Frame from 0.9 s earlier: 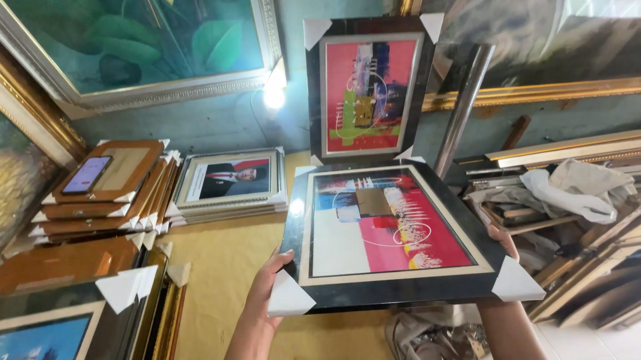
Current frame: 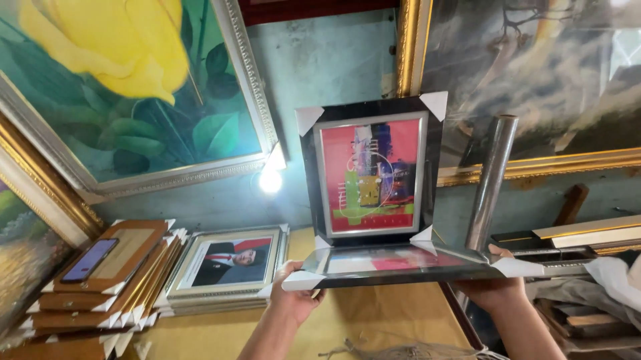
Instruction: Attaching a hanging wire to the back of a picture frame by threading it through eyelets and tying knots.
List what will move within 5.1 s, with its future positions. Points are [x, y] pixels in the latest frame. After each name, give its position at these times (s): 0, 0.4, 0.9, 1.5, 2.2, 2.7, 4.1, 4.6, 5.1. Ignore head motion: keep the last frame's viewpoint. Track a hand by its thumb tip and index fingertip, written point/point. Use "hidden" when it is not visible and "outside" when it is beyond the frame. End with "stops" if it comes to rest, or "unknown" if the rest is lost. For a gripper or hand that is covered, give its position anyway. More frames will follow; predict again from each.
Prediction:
black-framed pink abstract picture: [399, 262] [372, 188] stops
left hand: [304, 265]/[308, 266] [280, 185]/[297, 202] [285, 208]/[305, 220] outside outside outside unknown
right hand: [477, 246]/[453, 234] [479, 177]/[457, 186] [461, 184]/[441, 184] outside outside outside outside outside outside

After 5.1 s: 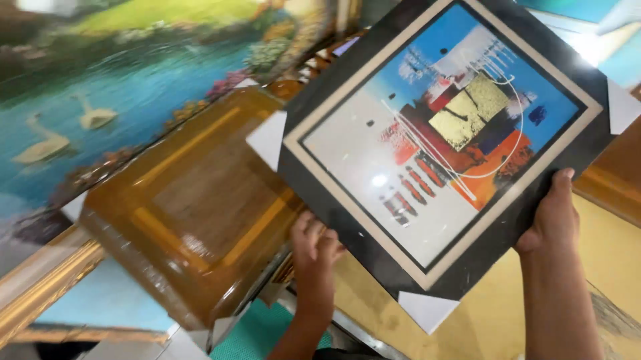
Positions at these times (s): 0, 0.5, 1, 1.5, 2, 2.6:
black-framed blue and orange abstract picture: [446, 140] [397, 189] [380, 206] [264, 256] [227, 285] [229, 278]
left hand: [330, 232]/[312, 212] [344, 348]/[366, 276] [273, 213]/[271, 211] [165, 240]/[158, 263] [133, 270]/[120, 289] [144, 273]/[128, 244]
right hand: [569, 166]/[543, 176] [466, 265]/[449, 255] [419, 266]/[458, 283] [346, 301]/[345, 303] [303, 331]/[290, 343] [295, 325]/[312, 316]

